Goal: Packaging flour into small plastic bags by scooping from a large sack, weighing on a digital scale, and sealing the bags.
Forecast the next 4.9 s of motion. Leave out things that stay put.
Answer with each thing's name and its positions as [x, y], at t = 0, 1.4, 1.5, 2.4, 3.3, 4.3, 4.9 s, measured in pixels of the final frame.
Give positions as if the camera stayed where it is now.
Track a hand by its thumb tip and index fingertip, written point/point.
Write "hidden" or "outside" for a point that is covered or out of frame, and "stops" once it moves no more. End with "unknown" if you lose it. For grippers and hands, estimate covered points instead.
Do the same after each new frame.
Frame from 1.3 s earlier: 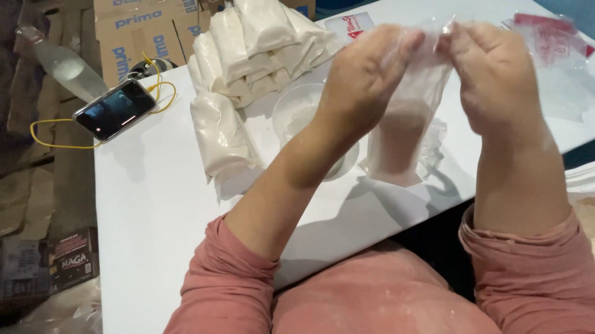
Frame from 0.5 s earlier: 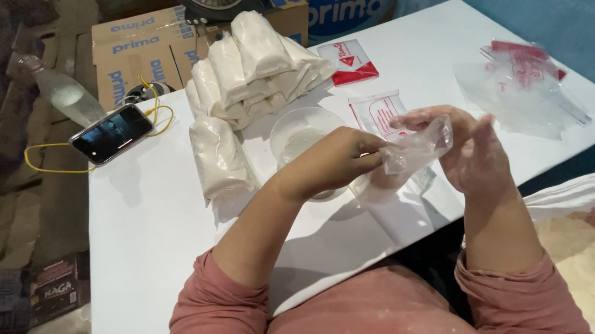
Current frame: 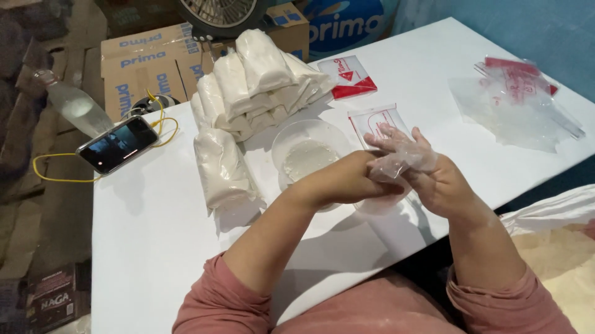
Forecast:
small clear plastic bag of flour: [386, 193] [388, 202] [388, 199] [397, 195] [391, 197] [389, 196] [387, 205]
left hand: [403, 198]/[403, 185] [398, 182]/[404, 185] [395, 187]/[405, 176] [417, 184]/[425, 176] [398, 177]/[407, 176] [408, 178]/[411, 186] [403, 184]/[402, 194]
right hand: [396, 169]/[375, 165] [384, 176]/[377, 186] [398, 162]/[376, 177] [416, 159]/[394, 175] [390, 167]/[371, 162] [458, 133]/[433, 160] [422, 188]/[396, 153]

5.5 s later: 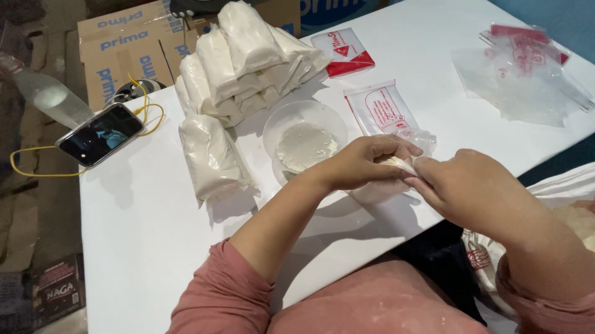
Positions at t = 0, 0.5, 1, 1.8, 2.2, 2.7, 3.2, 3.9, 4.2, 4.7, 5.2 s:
small clear plastic bag of flour: [385, 184] [383, 177] [379, 173] [379, 187] [379, 182] [375, 182] [380, 186] [385, 186] [382, 184] [385, 179] [384, 185]
left hand: [407, 174]/[404, 171] [404, 149]/[413, 148] [392, 135]/[394, 141] [398, 164]/[399, 167] [398, 155]/[404, 155] [396, 158]/[390, 153] [404, 175]/[408, 162] [405, 162]/[406, 172] [411, 164]/[416, 169] [399, 140]/[406, 145] [409, 162]/[412, 156]
right hand: [411, 183]/[426, 177] [417, 139]/[410, 138] [411, 149]/[404, 146] [405, 150]/[415, 162] [402, 150]/[403, 141] [398, 157]/[410, 157] [417, 157]/[423, 157] [415, 150]/[414, 157] [439, 145]/[439, 151] [412, 151]/[412, 157] [422, 155]/[423, 169]

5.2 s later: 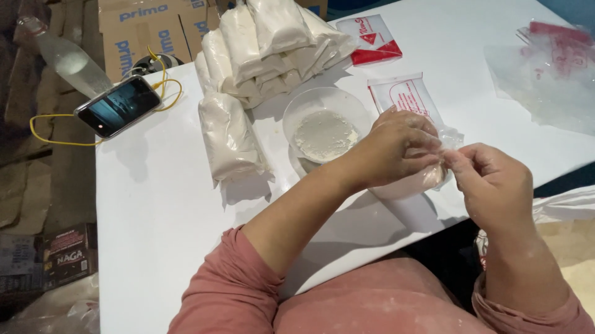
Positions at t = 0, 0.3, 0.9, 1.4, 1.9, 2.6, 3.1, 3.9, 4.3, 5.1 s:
small clear plastic bag of flour: [407, 182] [407, 187] [409, 176] [414, 179] [420, 167] [424, 182] [419, 174] [421, 182] [413, 179] [416, 181]
left hand: [438, 160]/[440, 154] [441, 164]/[433, 167] [431, 153]/[435, 150] [422, 156]/[412, 152] [422, 192]/[438, 128] [455, 162]/[457, 173] [435, 144]/[441, 148] [437, 161]/[446, 158] [439, 157]/[439, 154] [433, 155]/[430, 149]
right hand: [451, 154]/[450, 169] [442, 158]/[443, 177] [436, 157]/[445, 144] [433, 156]/[443, 150] [446, 144]/[450, 142] [455, 155]/[461, 151] [452, 158]/[448, 154] [445, 151]/[450, 164] [437, 160]/[446, 148] [427, 174]/[438, 170]

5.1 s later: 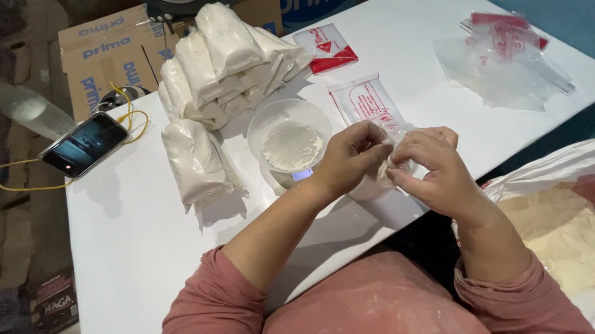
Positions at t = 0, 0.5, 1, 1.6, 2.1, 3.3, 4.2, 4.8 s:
small clear plastic bag of flour: [376, 180] [377, 183] [375, 185] [385, 184] [382, 188] [385, 188] [376, 180] [373, 189]
left hand: [388, 153]/[385, 148] [395, 150]/[390, 142] [388, 152]/[390, 143] [392, 161]/[394, 151] [389, 162]/[387, 153] [392, 170]/[402, 130] [382, 155]/[347, 103] [383, 157]/[388, 150]
right hand: [383, 172]/[393, 167] [402, 164]/[399, 163] [397, 167]/[392, 172] [400, 156]/[412, 149] [392, 157]/[395, 154] [398, 161]/[397, 154] [387, 157]/[394, 156] [392, 160]/[394, 161]

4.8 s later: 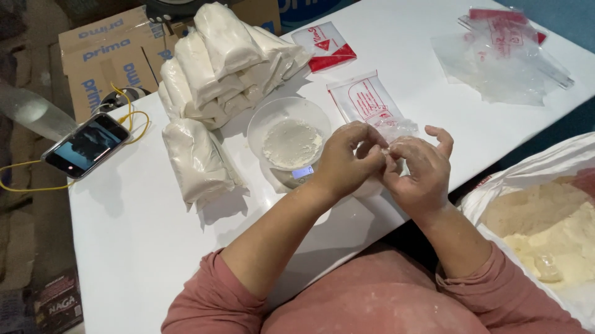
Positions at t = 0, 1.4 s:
left hand: [382, 151]/[386, 145] [379, 156]/[365, 165]

